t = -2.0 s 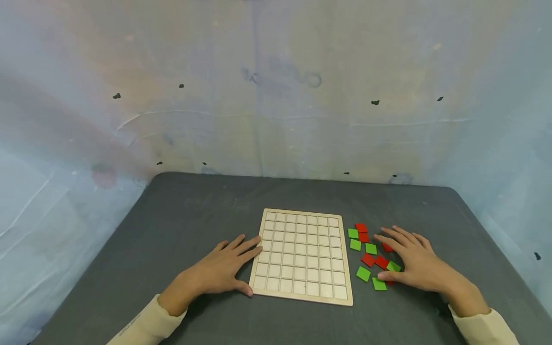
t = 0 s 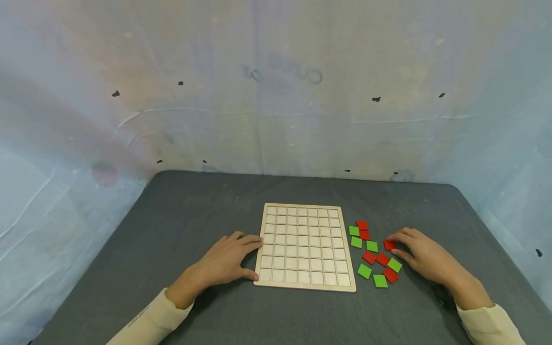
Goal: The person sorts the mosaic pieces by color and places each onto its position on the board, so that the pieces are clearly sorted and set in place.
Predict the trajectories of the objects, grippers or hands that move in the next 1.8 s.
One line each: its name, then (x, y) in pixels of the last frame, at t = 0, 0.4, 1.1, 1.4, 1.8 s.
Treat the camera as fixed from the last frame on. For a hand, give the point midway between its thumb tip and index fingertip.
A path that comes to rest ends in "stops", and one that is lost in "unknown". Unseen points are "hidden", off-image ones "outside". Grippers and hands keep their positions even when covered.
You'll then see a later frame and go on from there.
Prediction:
red square tile: (389, 245) (390, 242) (360, 232) (340, 230) (321, 223)
right hand: (386, 249) (386, 246) (355, 235) (338, 234) (318, 228)

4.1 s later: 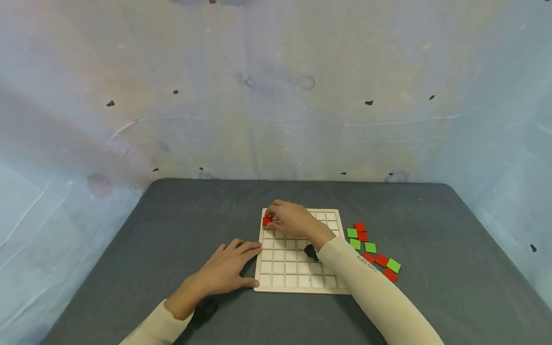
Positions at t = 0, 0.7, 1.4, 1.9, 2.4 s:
red square tile: (267, 221) (269, 232) stops
right hand: (262, 224) (264, 235) (266, 235) (265, 235) (282, 233)

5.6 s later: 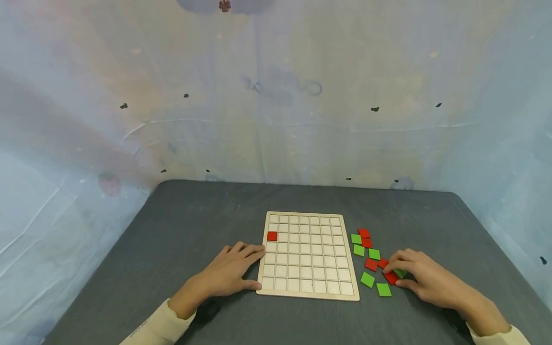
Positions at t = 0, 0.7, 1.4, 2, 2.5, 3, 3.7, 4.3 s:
red square tile: (392, 277) (389, 267) (388, 264) (387, 264) (388, 263) (384, 263) (367, 262) (361, 256)
right hand: (386, 282) (384, 268) (383, 267) (383, 268) (383, 265) (377, 266) (360, 265) (355, 258)

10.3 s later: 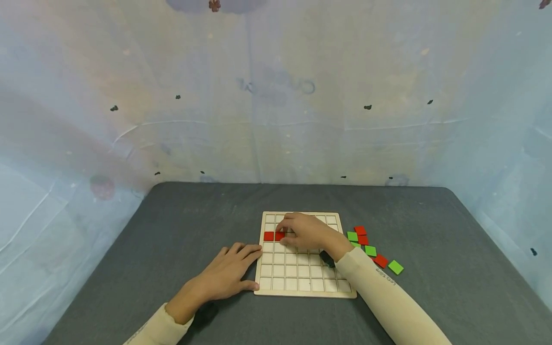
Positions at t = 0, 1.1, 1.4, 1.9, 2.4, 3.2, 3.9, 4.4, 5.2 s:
right hand: (274, 238) (275, 238) (275, 238) (302, 243) (354, 257) (376, 268) stops

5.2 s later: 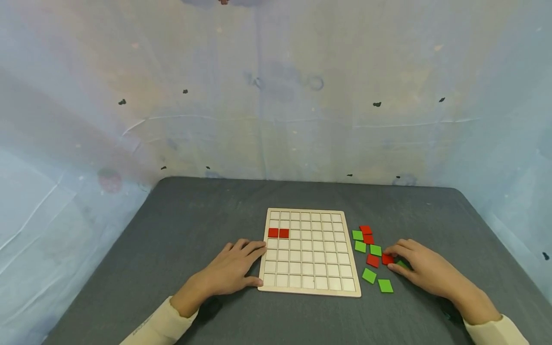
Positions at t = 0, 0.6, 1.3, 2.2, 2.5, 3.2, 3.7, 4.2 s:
red square tile: (388, 259) (388, 258) (388, 258) (387, 257) (388, 257) (387, 256) (376, 251) (343, 239)
right hand: (382, 264) (382, 263) (382, 262) (381, 262) (381, 262) (382, 261) (371, 255) (340, 244)

